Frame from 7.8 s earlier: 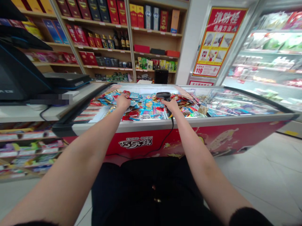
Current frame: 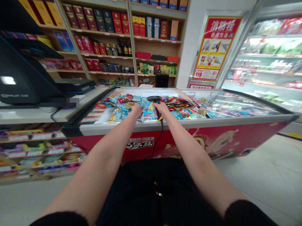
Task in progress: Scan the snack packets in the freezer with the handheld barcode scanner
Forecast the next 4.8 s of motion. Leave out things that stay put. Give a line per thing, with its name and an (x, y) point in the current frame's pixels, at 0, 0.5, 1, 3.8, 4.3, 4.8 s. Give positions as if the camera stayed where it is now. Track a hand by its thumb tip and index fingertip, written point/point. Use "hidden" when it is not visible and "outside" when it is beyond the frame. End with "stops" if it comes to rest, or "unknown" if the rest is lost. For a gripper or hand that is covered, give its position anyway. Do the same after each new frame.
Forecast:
black handheld barcode scanner: (155, 100) (163, 100) (171, 101) (151, 101) stops
right hand: (152, 105)/(154, 106) (160, 104)/(162, 106) (167, 104)/(169, 106) (148, 106)/(150, 107) stops

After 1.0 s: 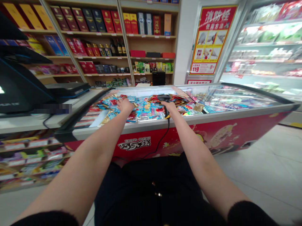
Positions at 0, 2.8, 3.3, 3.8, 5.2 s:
black handheld barcode scanner: (165, 99) (144, 100) (144, 99) (144, 100) (168, 101)
right hand: (161, 103)/(163, 104) (142, 106)/(143, 107) (142, 105)/(144, 106) (142, 106)/(144, 106) (165, 105)/(166, 107)

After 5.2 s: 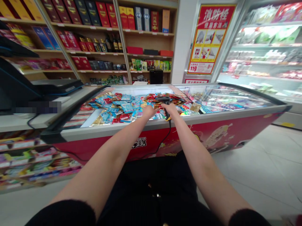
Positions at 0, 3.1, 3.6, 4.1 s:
black handheld barcode scanner: (165, 100) (146, 99) stops
red and gold snack packet: (156, 107) hidden (137, 104) (137, 104)
right hand: (161, 105)/(163, 107) (143, 105)/(146, 106) stops

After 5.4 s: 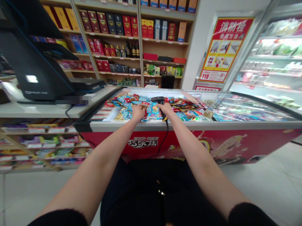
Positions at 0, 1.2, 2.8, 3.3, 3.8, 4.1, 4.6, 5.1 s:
black handheld barcode scanner: (159, 100) (180, 102) (170, 103) (169, 103) (169, 103) (168, 103) (167, 102) (163, 104)
light blue snack packet: hidden hidden (156, 101) (155, 100) (154, 100) (154, 100) (152, 100) (147, 100)
left hand: (143, 109)/(142, 106) (174, 113)/(172, 111) (155, 106)/(154, 103) (155, 105)/(153, 102) unknown
right hand: (156, 105)/(158, 107) (176, 107)/(178, 109) (168, 107)/(170, 109) (166, 107)/(168, 109) (166, 108)/(168, 110) (166, 109)/(168, 110) (164, 108)/(166, 109) (159, 108)/(163, 110)

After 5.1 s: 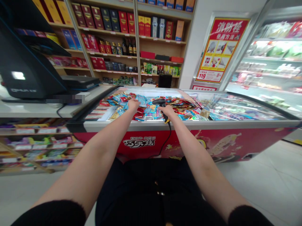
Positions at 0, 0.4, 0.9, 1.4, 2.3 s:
black handheld barcode scanner: (160, 103) (158, 103) (160, 104) (161, 104) (175, 102)
heap of blue and red snack packets: (137, 112) (137, 112) (136, 112) (118, 109) (120, 107)
right hand: (156, 108)/(160, 109) (155, 108)/(157, 110) (157, 108)/(159, 110) (157, 109)/(160, 110) (173, 107)/(174, 108)

